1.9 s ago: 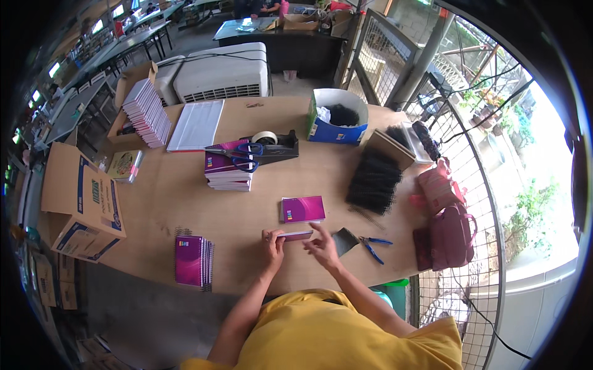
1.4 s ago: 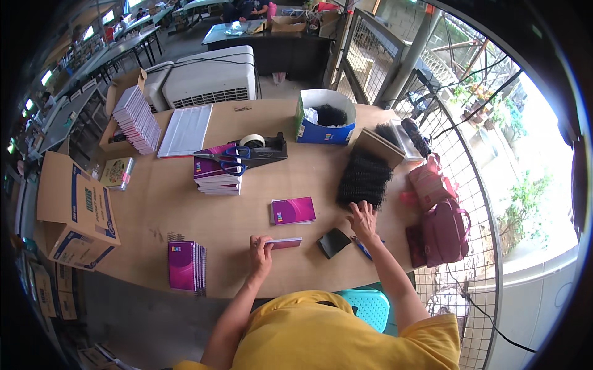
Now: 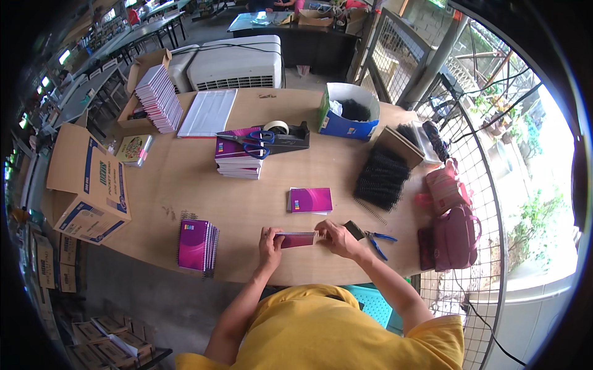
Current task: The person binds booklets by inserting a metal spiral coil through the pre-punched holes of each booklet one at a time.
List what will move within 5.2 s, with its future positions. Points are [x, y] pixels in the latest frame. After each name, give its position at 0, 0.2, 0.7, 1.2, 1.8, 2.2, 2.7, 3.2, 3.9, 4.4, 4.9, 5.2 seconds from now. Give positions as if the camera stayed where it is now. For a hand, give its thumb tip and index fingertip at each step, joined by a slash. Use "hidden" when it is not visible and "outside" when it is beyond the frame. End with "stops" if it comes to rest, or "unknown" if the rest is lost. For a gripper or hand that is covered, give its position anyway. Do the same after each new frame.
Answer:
magenta booklet: [296, 240] [298, 243] [303, 244] [302, 245] [301, 249] [298, 250] [303, 249] [300, 248] [315, 250] [317, 249] [307, 248] [299, 250]
black spiral coil: [326, 235] [321, 241] [326, 246] [341, 251] [334, 252] [332, 259] [324, 256] [314, 253] [322, 246] [324, 240] [312, 236] [304, 237]
dark green rubber pad: [353, 230] [353, 230] [353, 230] [353, 230] [353, 230] [328, 249] [323, 240] [314, 243] [320, 229] [328, 239] stops
blue-handled pliers: [376, 240] [376, 240] [376, 240] [376, 240] [376, 240] [376, 240] [376, 240] [376, 240] [376, 240] [375, 243] [328, 239] [305, 241]
left hand: [283, 235]/[282, 233] [286, 239]/[286, 235] [292, 242]/[292, 239] [293, 244]/[292, 239] [308, 254]/[290, 242] [309, 253]/[290, 242] [312, 255]/[291, 240] [288, 242]/[283, 234] [302, 239]/[298, 225] [307, 238]/[298, 212] [296, 236]/[278, 212] [288, 237]/[268, 215]
right hand: [320, 239]/[315, 232] [322, 243]/[319, 234] [318, 249]/[320, 240] [319, 248]/[321, 241] [356, 245]/[337, 225] [341, 248]/[330, 243] [329, 246]/[320, 240] [325, 242]/[315, 236] [326, 236]/[322, 229] [373, 249]/[380, 235] [330, 235]/[325, 216] [315, 230]/[300, 216]

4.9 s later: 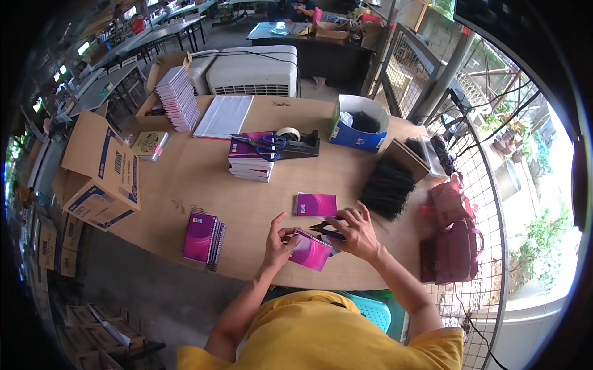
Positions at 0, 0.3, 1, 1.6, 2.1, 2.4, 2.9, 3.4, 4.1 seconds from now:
magenta booklet: [310, 251] [303, 252] [301, 253] [200, 238] stops
magenta booklet: [316, 204] [316, 204] [316, 204] [316, 204] [316, 205] [318, 205] [313, 231] [310, 232] [305, 241]
black spiral coil: [316, 240] [309, 240] [302, 239] [213, 241] stops
black spiral coil: hidden hidden hidden hidden hidden hidden hidden [359, 218] [334, 236]
dark green rubber pad: [334, 245] [334, 245] [334, 245] [334, 245] [335, 238] [359, 238] stops
blue-handled pliers: [328, 231] [299, 229] [292, 230] [377, 245] stops
left hand: [300, 237]/[286, 213] [292, 237]/[275, 215] [278, 237]/[272, 221] [188, 253]/[178, 247] [302, 203]/[288, 195] [306, 202]/[297, 192] [301, 232]/[302, 228] [299, 232]/[300, 228] [295, 236]/[294, 233]
right hand: [333, 238]/[329, 219] [319, 231]/[305, 216] [319, 235]/[319, 224] [379, 252]/[389, 240] [327, 246]/[349, 223] [348, 245]/[368, 220] [317, 235]/[319, 228] [358, 221]/[358, 215] [332, 238]/[330, 233]

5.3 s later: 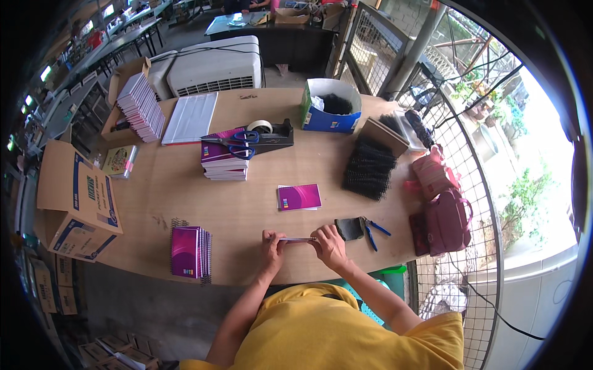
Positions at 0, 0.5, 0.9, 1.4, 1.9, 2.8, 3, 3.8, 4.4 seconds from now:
magenta booklet: [296, 240] [296, 240] [297, 242] [298, 244] [298, 247] [301, 247] [296, 245] [310, 251] [314, 251]
black spiral coil: [315, 240] [314, 239] [315, 240] [326, 244] [326, 254] [320, 251] [315, 249] [317, 246] [315, 235]
dark green rubber pad: [349, 228] [349, 228] [349, 228] [345, 226] [323, 240] [314, 236] [311, 230] [308, 232] [310, 223]
left hand: [284, 239]/[284, 236] [286, 238]/[285, 235] [296, 241]/[286, 234] [297, 244]/[287, 238] [300, 246]/[291, 240] [303, 247]/[290, 238] [295, 243]/[286, 233] [293, 239]/[289, 230] [302, 237]/[296, 218]
right hand: [308, 243]/[310, 234] [313, 244]/[314, 237] [314, 243]/[313, 236] [327, 232]/[335, 219] [326, 246]/[319, 244] [310, 239]/[306, 237] [309, 237]/[306, 233] [309, 231]/[304, 225] [322, 241]/[327, 226]

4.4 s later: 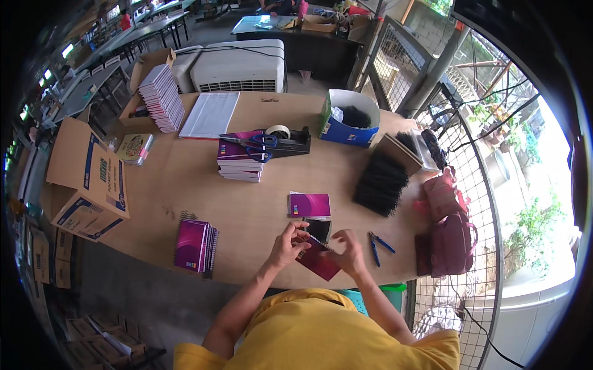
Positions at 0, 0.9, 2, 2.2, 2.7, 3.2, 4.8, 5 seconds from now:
magenta booklet: [319, 259] [306, 264] [193, 250] [194, 249] [191, 243] stops
magenta booklet: [309, 204] [309, 204] [309, 204] [309, 204] [314, 205] [309, 205] [308, 223] [309, 222]
black spiral coil: [322, 244] [312, 253] [205, 250] stops
blue-handled pliers: [377, 244] [314, 237] [375, 237] [376, 239] stops
left hand: [309, 244]/[306, 225] [294, 245]/[285, 221] [204, 220]/[208, 220] [207, 223]/[210, 222] [293, 201]/[287, 200] [296, 202]/[295, 190] [298, 222]/[298, 219] [300, 220]/[300, 216]
right hand: [328, 250]/[335, 236] [320, 242]/[310, 229] [374, 241]/[379, 230] [376, 241]/[383, 230] [329, 205]/[334, 207] [320, 208]/[322, 200] [330, 224]/[328, 214] [368, 204]/[371, 198]

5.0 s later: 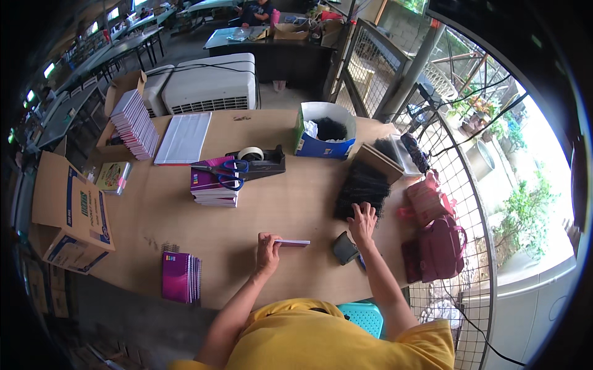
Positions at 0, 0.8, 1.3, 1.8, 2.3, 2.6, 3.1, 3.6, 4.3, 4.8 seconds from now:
magenta booklet: [291, 243] [291, 243] [291, 242] [293, 253] [293, 259] [292, 261] stops
black spiral coil: hidden hidden [354, 211] [322, 246] [318, 260] [315, 262] [312, 264] [312, 263] [321, 268] [326, 270]
dark green rubber pad: [345, 248] [345, 248] [345, 248] [345, 248] [345, 248] [345, 248] [345, 248] [345, 248] [340, 244] [326, 258]
left hand: [281, 242]/[280, 238] [279, 242]/[279, 238] [280, 241]/[280, 237] [279, 248]/[280, 245] [281, 254]/[281, 251] [281, 258]/[281, 255] [280, 261]/[281, 258] [281, 261]/[281, 257] [299, 269]/[285, 261] [297, 267]/[282, 258]
right hand: [350, 218]/[353, 212] [347, 223]/[349, 216] [352, 212]/[350, 205] [315, 252]/[313, 246] [315, 265]/[313, 258] [314, 265]/[315, 260] [309, 265]/[311, 262] [308, 264]/[310, 261] [330, 250]/[347, 237] [326, 264]/[320, 259]

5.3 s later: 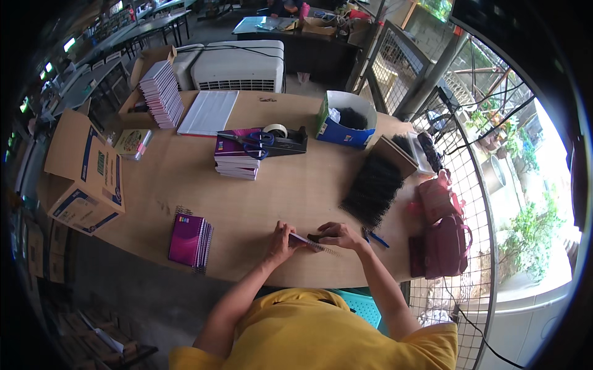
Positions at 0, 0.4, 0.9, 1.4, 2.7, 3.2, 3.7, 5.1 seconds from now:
magenta booklet: [304, 242] [304, 243] [305, 243] [310, 243] [290, 254] [184, 235] [186, 241] [182, 245]
black spiral coil: [323, 248] [323, 250] [307, 239] [317, 241] [297, 245] [198, 240] [198, 243] hidden
dark green rubber pad: [319, 238] [315, 235] [309, 230] [314, 222] [305, 234] stops
blue-handled pliers: [372, 238] [372, 238] [372, 238] [372, 238] [296, 237] [355, 236] [355, 242] [356, 236]
stack of unbound magenta booklets: [238, 154] [238, 154] [238, 154] [238, 154] [238, 154] [238, 154] [238, 154] [250, 163]
left hand: [307, 243]/[294, 230] [306, 244]/[293, 229] [289, 233]/[288, 228] [295, 233]/[293, 223] [279, 240]/[272, 219] [173, 248]/[165, 235] [177, 252]/[164, 240] [229, 165]/[233, 166]
right hand: [324, 240]/[320, 235] [320, 236]/[312, 233] [316, 229]/[312, 228] [316, 228]/[312, 217] [302, 242]/[299, 228] [353, 238]/[359, 229] [354, 240]/[364, 226] [271, 142]/[263, 151]

